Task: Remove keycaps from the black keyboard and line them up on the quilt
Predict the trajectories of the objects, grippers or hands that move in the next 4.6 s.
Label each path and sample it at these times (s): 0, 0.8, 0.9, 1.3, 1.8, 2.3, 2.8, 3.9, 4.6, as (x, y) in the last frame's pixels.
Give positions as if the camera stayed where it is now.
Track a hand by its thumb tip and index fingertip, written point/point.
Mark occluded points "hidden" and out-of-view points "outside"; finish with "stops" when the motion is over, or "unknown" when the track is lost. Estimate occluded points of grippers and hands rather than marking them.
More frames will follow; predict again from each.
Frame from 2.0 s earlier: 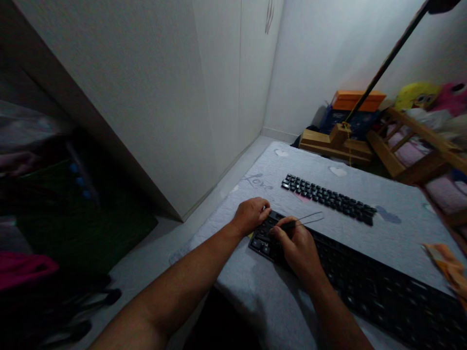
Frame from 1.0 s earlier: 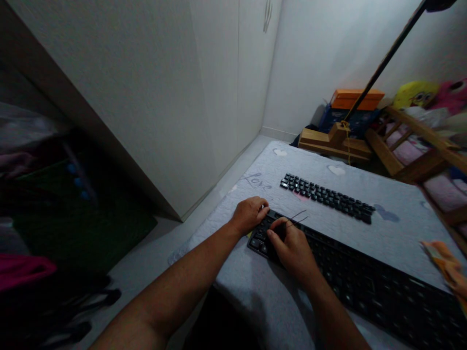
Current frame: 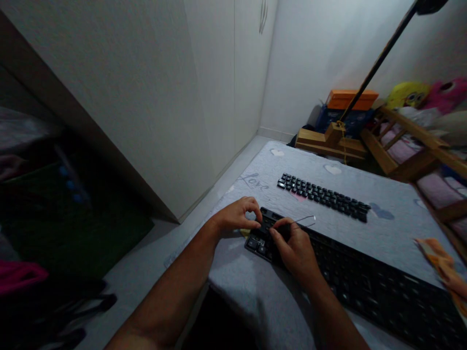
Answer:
wire keycap puller with black handle: (288, 227) (294, 228) (295, 228) (287, 225) (296, 228) (299, 228) (301, 229) (306, 233) (357, 240)
wide black keycap: hidden (259, 232) (259, 232) (262, 226) (266, 222) (269, 224) (269, 224) (269, 226) (279, 210)
left hand: (260, 228)/(260, 224) (256, 234)/(258, 230) (256, 235)/(257, 231) (263, 226)/(262, 224) (267, 223)/(267, 223) (269, 228)/(268, 226) (270, 227)/(269, 227) (270, 233)/(270, 225) (274, 213)/(276, 208)
right hand: (272, 229)/(274, 230) (282, 231)/(282, 232) (283, 231)/(282, 232) (283, 230)/(276, 231) (280, 228)/(279, 231) (283, 227)/(284, 235) (283, 227)/(283, 233) (289, 231)/(285, 226) (345, 233)/(329, 237)

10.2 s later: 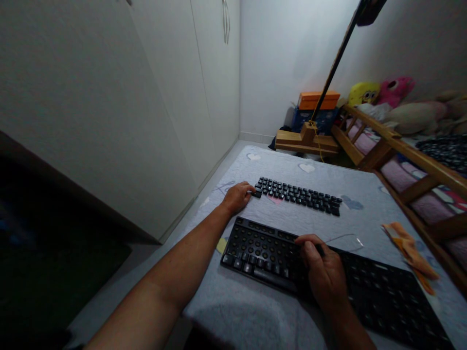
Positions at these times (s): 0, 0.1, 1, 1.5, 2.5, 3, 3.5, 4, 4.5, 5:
wire keycap puller with black handle: (318, 246) (318, 246) (297, 254) (277, 256) (265, 264) (264, 264) (265, 263) (265, 264) stops
left hand: (249, 195)/(255, 194) (248, 196)/(255, 194) (248, 216)/(254, 215) (241, 216)/(246, 214) stops
right hand: (306, 243)/(296, 246) (306, 243)/(296, 246) (284, 252)/(281, 246) (261, 260)/(260, 255) (252, 264)/(254, 266) (252, 264)/(255, 268) (254, 262)/(257, 267) (255, 263)/(251, 265) stops

